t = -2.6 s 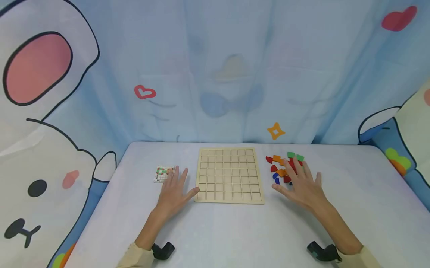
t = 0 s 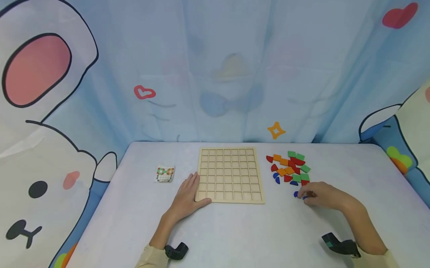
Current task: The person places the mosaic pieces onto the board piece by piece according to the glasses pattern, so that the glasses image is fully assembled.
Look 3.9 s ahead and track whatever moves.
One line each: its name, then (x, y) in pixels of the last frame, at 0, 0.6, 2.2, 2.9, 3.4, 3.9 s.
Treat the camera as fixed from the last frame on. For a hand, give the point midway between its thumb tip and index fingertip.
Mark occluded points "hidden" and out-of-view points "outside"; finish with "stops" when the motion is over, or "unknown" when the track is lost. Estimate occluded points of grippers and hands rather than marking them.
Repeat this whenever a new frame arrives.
blue semicircle piece: (306, 197) (276, 194) (248, 197) stops
right hand: (310, 199) (285, 194) (258, 198) stops

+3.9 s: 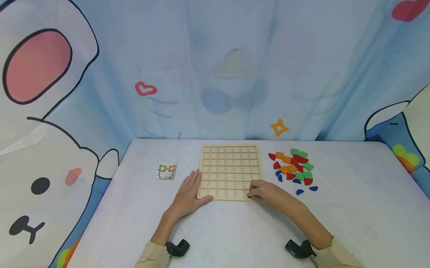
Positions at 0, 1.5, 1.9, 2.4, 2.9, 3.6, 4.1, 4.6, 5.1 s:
blue semicircle piece: (280, 178) (280, 178) (280, 178) (280, 178) (281, 178) (284, 179) (256, 185) stops
right hand: (260, 197) (260, 196) (265, 188) (286, 178) (289, 179) (291, 183) (266, 182) stops

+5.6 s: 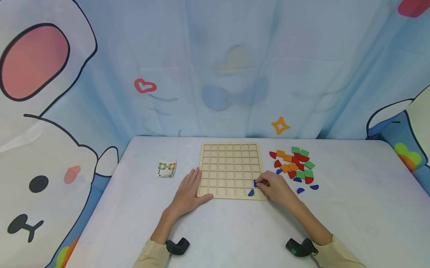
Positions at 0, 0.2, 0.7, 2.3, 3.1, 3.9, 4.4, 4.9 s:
blue semicircle piece: (279, 171) (279, 171) (279, 171) (279, 171) (278, 173) (266, 174) (260, 174) (254, 175)
right hand: (266, 182) (267, 183) (265, 183) (268, 182) (286, 173) (286, 178) (272, 173) (264, 172)

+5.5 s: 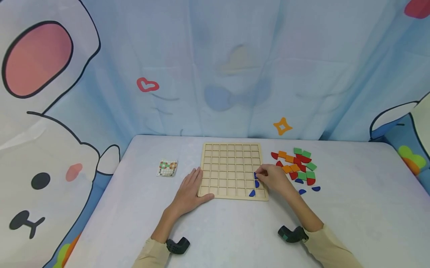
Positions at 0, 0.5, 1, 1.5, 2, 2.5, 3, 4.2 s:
red quarter-circle piece: (279, 164) (279, 164) (279, 164) (278, 165) (278, 166) (278, 166) (274, 163) (256, 168)
right hand: (266, 174) (265, 175) (265, 176) (277, 161) (287, 164) (287, 165) (283, 164) (269, 165)

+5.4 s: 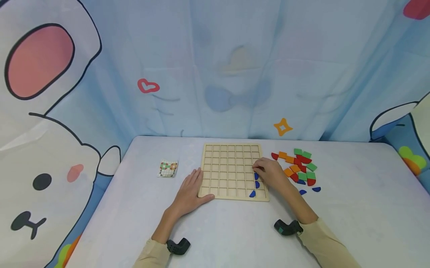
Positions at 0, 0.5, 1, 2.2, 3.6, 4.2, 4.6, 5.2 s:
orange square piece: (290, 159) (290, 159) (290, 159) (289, 159) (256, 162) stops
right hand: (263, 168) (264, 167) (268, 161) (296, 160) (266, 161) stops

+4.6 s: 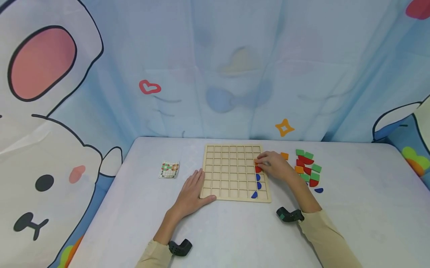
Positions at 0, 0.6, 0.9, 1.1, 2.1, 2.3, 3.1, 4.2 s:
red quarter-circle piece: (300, 163) (300, 163) (300, 163) (300, 163) (298, 162) (295, 162) hidden (255, 155)
right hand: (267, 163) (268, 163) (267, 163) (267, 163) (307, 163) (303, 163) (293, 158) (266, 156)

